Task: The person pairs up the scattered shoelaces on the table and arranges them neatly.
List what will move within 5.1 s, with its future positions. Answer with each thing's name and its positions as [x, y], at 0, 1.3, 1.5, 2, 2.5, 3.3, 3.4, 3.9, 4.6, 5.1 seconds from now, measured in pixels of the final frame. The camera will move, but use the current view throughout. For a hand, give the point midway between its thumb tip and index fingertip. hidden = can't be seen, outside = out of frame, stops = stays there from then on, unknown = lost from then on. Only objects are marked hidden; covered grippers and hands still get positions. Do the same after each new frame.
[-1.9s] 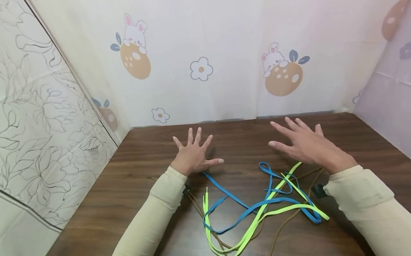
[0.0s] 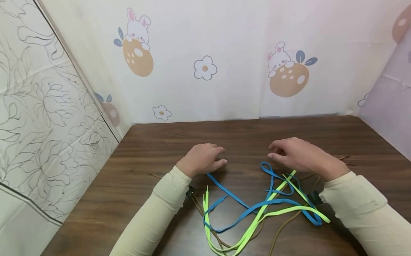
blue flat shoelace: [269, 193] [268, 199] [268, 198] [260, 193] [257, 192] [236, 187] [232, 183] [225, 163] [235, 145] [241, 140]
left hand: [231, 158] [236, 168] [238, 169] [243, 173] [245, 175] [238, 165] [237, 163] [237, 161] [224, 149] [222, 146]
right hand: [276, 155] [266, 180] [260, 179] [256, 175] [261, 178] [269, 170] [272, 165] [284, 147] [292, 140] [296, 131]

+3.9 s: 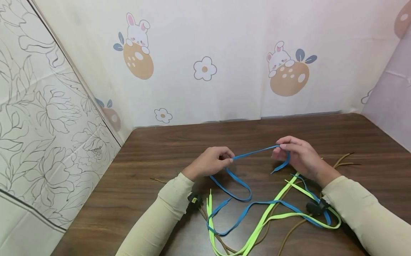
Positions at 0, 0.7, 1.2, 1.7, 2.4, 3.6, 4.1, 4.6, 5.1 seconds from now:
blue flat shoelace: [228, 164] [237, 144] [243, 140] [244, 133] [244, 131] [248, 128] [248, 127] [248, 141] [249, 137]
left hand: [239, 160] [226, 148] [224, 146] [214, 136] [206, 132] [196, 130] stops
right hand: [287, 145] [295, 138] [298, 128] [299, 127] [296, 127] [315, 121] stops

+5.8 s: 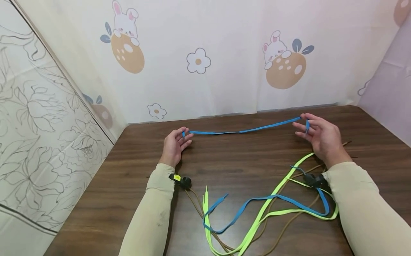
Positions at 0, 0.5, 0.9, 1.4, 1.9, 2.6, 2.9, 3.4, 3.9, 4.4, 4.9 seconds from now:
left hand: [189, 128] [189, 129] [189, 132] [187, 132] [188, 130] [195, 130] stops
right hand: [315, 115] [315, 115] [319, 116] [321, 117] [317, 119] [305, 122] [297, 124] [284, 137] [287, 154] [295, 164] [299, 164]

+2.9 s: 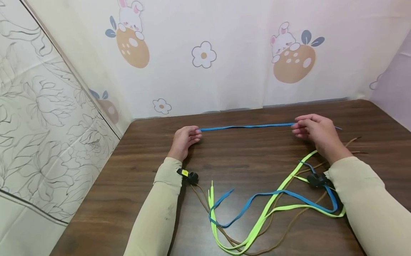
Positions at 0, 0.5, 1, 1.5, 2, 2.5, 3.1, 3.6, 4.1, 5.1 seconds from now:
blue flat shoelace: [281, 191] [281, 191] [281, 191] [281, 191] [281, 191] [281, 191] [269, 194] stops
left hand: [202, 127] [202, 127] [202, 127] [201, 128] [202, 128] [203, 127] [211, 130] [217, 136] [232, 156] [238, 190]
right hand: [305, 120] [291, 133] [295, 150] [303, 160] [307, 161] [290, 152] [300, 119] [309, 115] [308, 116] [307, 117]

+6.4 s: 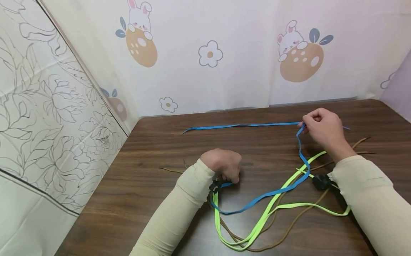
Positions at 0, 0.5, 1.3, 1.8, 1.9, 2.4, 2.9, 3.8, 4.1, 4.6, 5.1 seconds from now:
blue flat shoelace: [270, 194] [270, 194] [270, 193] [270, 192] [271, 191] [273, 190] [274, 183] [277, 176] [276, 175] [272, 163] [269, 157]
left hand: [238, 179] [238, 172] [240, 151] [241, 148] [242, 147] [240, 148] [233, 150] [229, 153] [230, 150] [227, 141] [225, 138]
right hand: [312, 118] [313, 118] [317, 116] [320, 115] [320, 114] [319, 113] [324, 114] [329, 114] stops

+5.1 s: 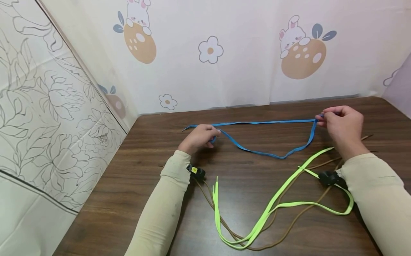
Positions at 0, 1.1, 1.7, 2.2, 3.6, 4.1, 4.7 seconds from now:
blue flat shoelace: [270, 155] [265, 142] [262, 125] stops
left hand: [225, 136] [215, 125] [214, 124] [213, 123] [203, 120] stops
right hand: [331, 112] [330, 112] [330, 112] [331, 110] [341, 111] [341, 110] [337, 111]

